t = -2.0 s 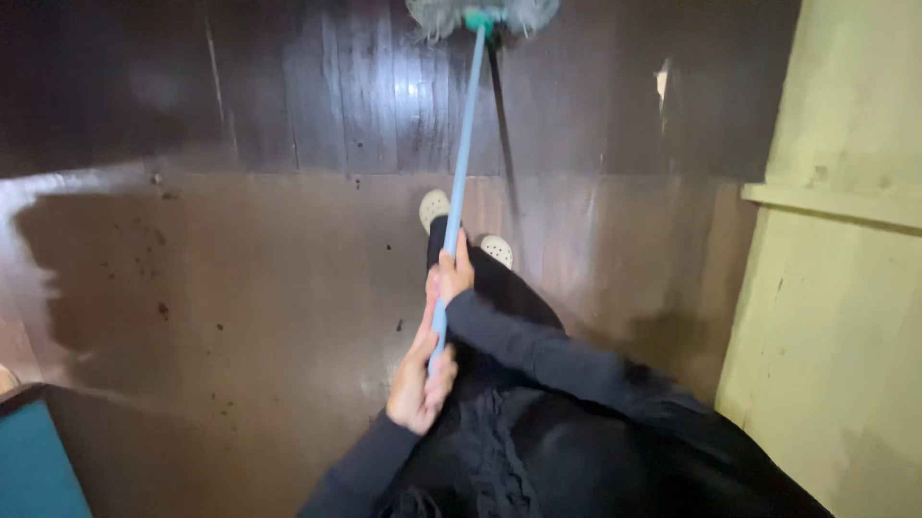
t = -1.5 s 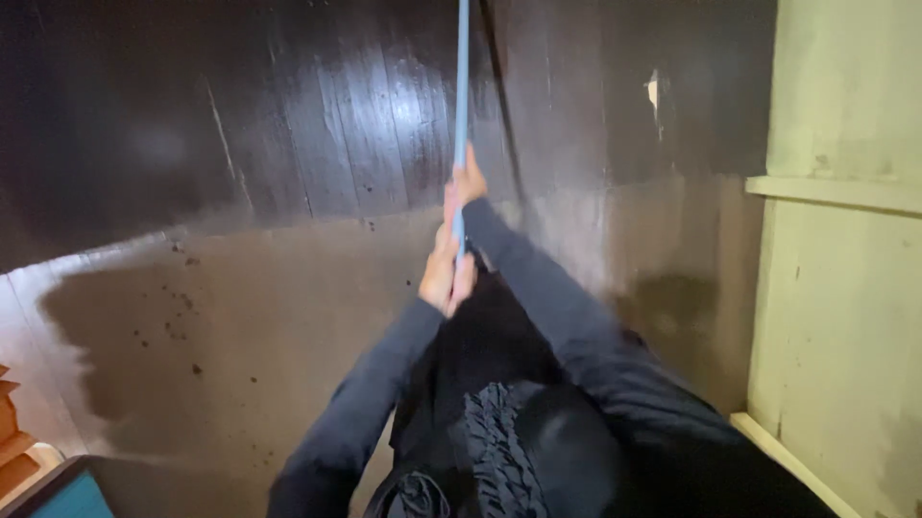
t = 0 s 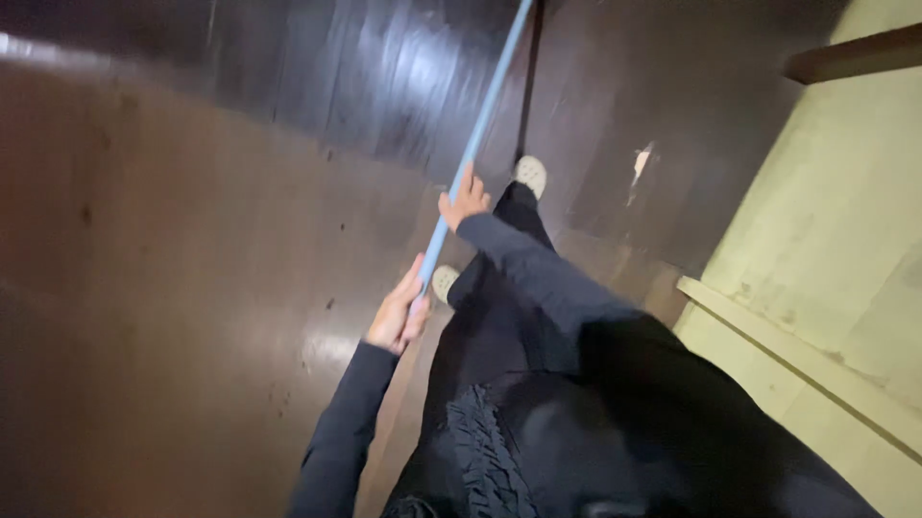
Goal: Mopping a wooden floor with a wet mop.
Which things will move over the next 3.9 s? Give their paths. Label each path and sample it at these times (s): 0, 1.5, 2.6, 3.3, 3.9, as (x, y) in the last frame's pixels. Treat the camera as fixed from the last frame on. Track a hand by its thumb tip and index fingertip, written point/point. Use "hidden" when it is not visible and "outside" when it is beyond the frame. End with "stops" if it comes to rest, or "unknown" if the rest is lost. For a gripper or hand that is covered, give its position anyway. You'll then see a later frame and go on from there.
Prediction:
string mop with light blue handle: (488, 104) (390, 310) (382, 330) (443, 220) (410, 325)
left hand: (415, 281)/(419, 259) outside/(309, 516) outside (412, 388)/(416, 354) outside
right hand: (444, 193)/(474, 158) (354, 416)/(350, 412) (330, 424)/(352, 412) (416, 287)/(435, 287) (380, 433)/(378, 426)

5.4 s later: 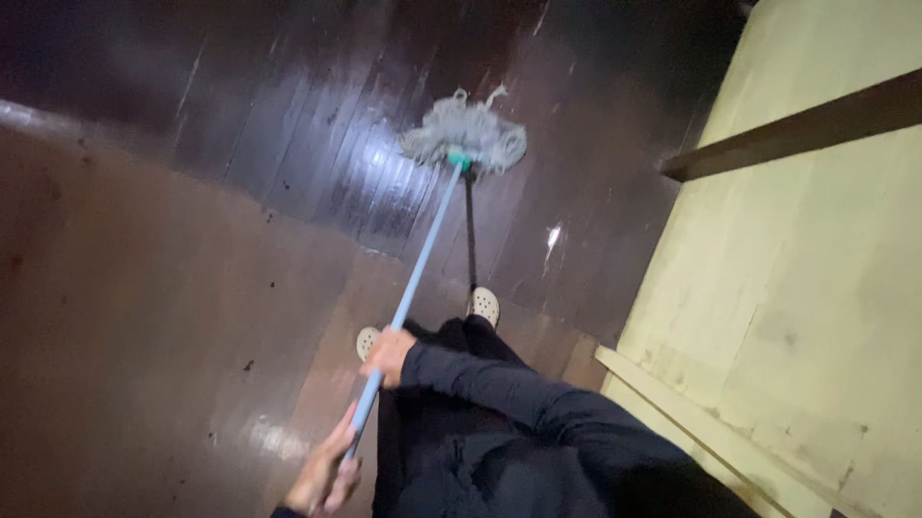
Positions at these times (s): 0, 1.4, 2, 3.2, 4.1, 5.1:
string mop with light blue handle: (424, 256) (372, 392) (384, 333) (479, 193) (496, 126) (531, 97)
left hand: (354, 424)/(354, 405) outside outside/(318, 497) (443, 286)/(447, 285) (454, 203)/(461, 197) (478, 173)/(477, 191)
right hand: (373, 381)/(375, 374) outside (342, 457)/(349, 455) (465, 245)/(467, 246) (462, 177)/(450, 188) (487, 151)/(478, 156)

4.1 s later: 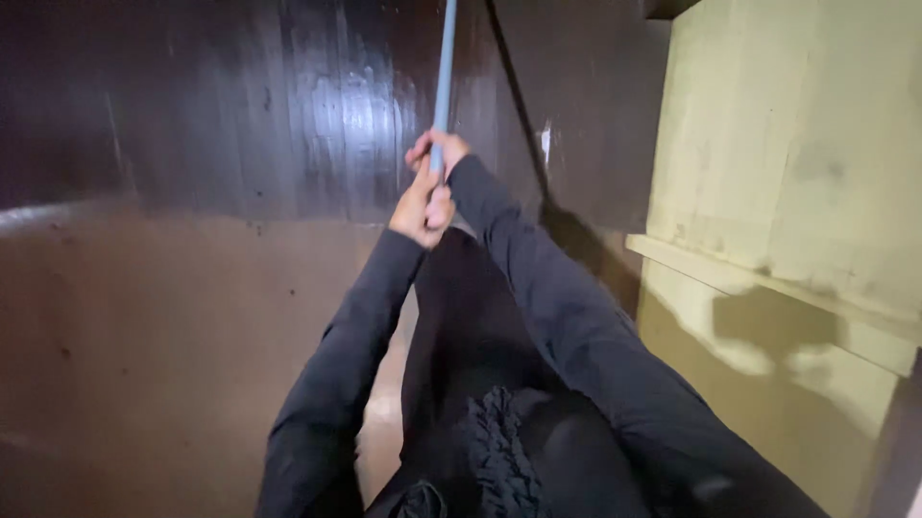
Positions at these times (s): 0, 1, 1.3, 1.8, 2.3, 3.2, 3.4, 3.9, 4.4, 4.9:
string mop with light blue handle: (447, 50) outside (509, 11) (518, 84) (632, 1) outside outside (667, 27) (683, 23) (691, 189)
left hand: (433, 163)/(438, 152) (447, 113)/(454, 134) (486, 169)/(492, 157) (458, 251)/(461, 260) (605, 93)/(596, 50) (623, 85)/(656, 74) (627, 125)/(648, 116) (651, 173)/(671, 164) (662, 140)/(670, 142) (674, 313)/(689, 314)
right hand: (433, 122)/(424, 140) (449, 77)/(441, 87) (495, 119)/(508, 99) (465, 203)/(482, 191) (632, 92)/(623, 73) (671, 95)/(670, 116) (657, 175)/(651, 169) (669, 230)/(659, 206) (685, 211)/(679, 187) (730, 390)/(706, 359)

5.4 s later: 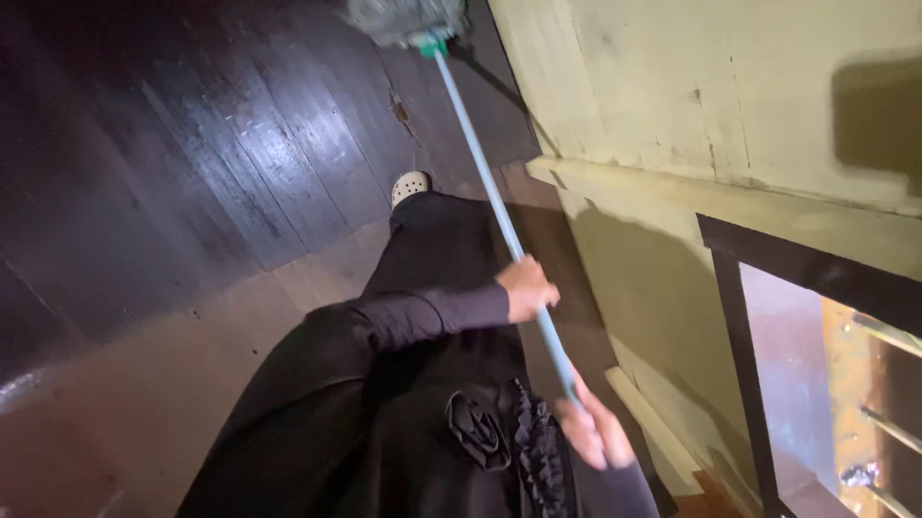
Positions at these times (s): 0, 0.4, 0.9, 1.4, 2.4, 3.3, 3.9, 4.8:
string mop with light blue handle: (487, 180) (475, 153) (516, 208) (534, 223) (542, 269) (553, 286) (507, 239) (442, 208)
left hand: (546, 306)/(549, 303) (517, 282)/(510, 278) (561, 331)/(557, 330) (580, 328)/(580, 325) (581, 349)/(590, 341) (591, 376)/(599, 371) (566, 338)/(563, 331) (521, 296)/(520, 289)
right hand: (583, 389)/(565, 363) (547, 346)/(535, 319) (606, 414)/(603, 430) (621, 400)/(603, 388) (603, 427)/(590, 393) (620, 463)/(609, 421) (592, 403)/(573, 373) (540, 360)/(522, 339)

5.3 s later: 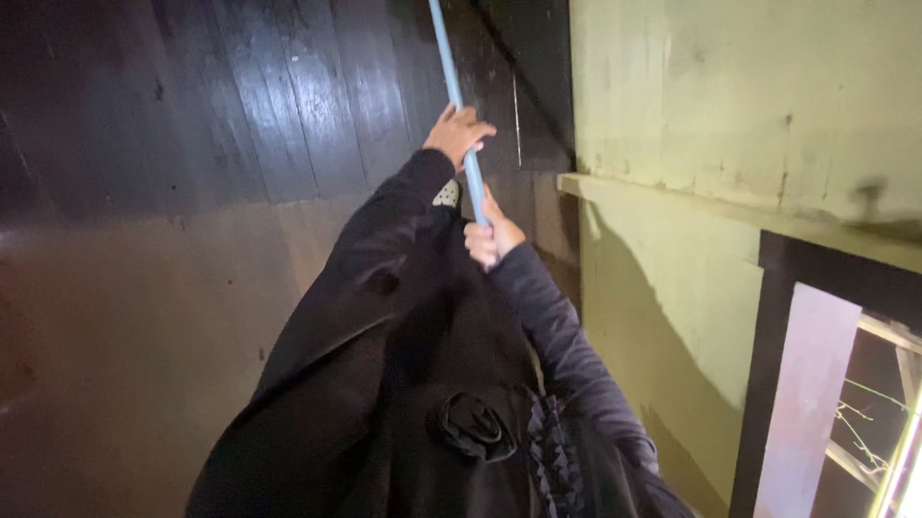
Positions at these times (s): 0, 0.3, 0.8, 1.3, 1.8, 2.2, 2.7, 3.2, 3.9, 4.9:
string mop with light blue handle: (448, 65) (457, 153) (394, 79) (412, 201) (374, 187) (364, 252) (335, 182) (397, 257) (431, 284) (486, 241)
left hand: (478, 147)/(492, 130) (520, 272)/(521, 265) (438, 160)/(452, 160) (470, 293)/(477, 273) (416, 218)/(398, 210) (420, 332)/(396, 299) (374, 212)/(363, 193) (432, 308)/(412, 286) (457, 340)/(441, 318) (498, 286)/(484, 260)
right hand: (487, 205)/(481, 190) (535, 348)/(523, 318) (448, 222)/(439, 230) (480, 373)/(465, 357) (412, 317)/(419, 353) (428, 437)/(425, 400) (368, 305)/(366, 341) (433, 419)/(419, 445) (463, 450)/(447, 434) (506, 373)/(501, 402)

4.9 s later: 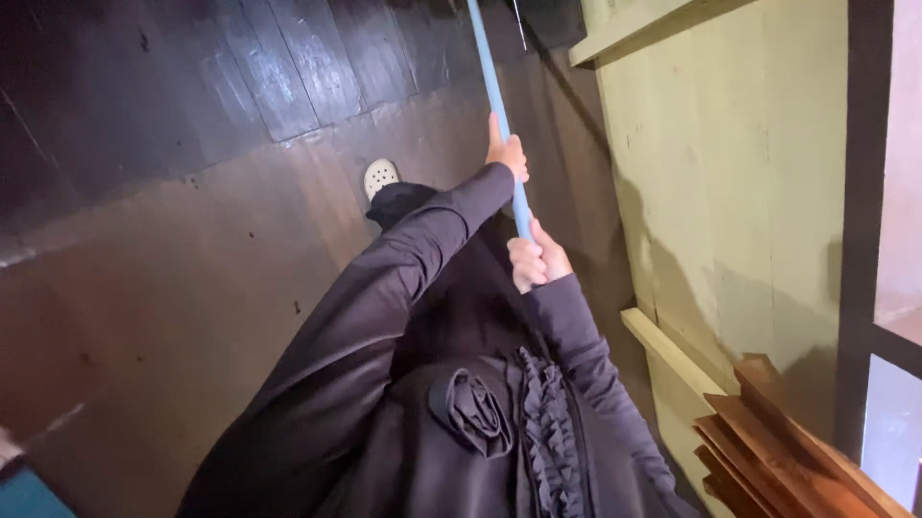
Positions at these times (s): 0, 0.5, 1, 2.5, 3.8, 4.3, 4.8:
string mop with light blue handle: (490, 75) (510, 132) (502, 137) (494, 185) (508, 206) (517, 197) (491, 151)
left hand: (514, 142)/(494, 120) (538, 215)/(519, 192) (522, 228)/(500, 197) (490, 271)/(480, 233) (522, 290)/(503, 262) (543, 289)/(519, 261) (521, 210)/(499, 187)
right hand: (538, 221)/(538, 248) (552, 301)/(556, 339) (537, 325)/(530, 355) (469, 360)/(462, 348) (536, 381)/(528, 385) (561, 386)/(550, 358) (549, 291)/(546, 313)

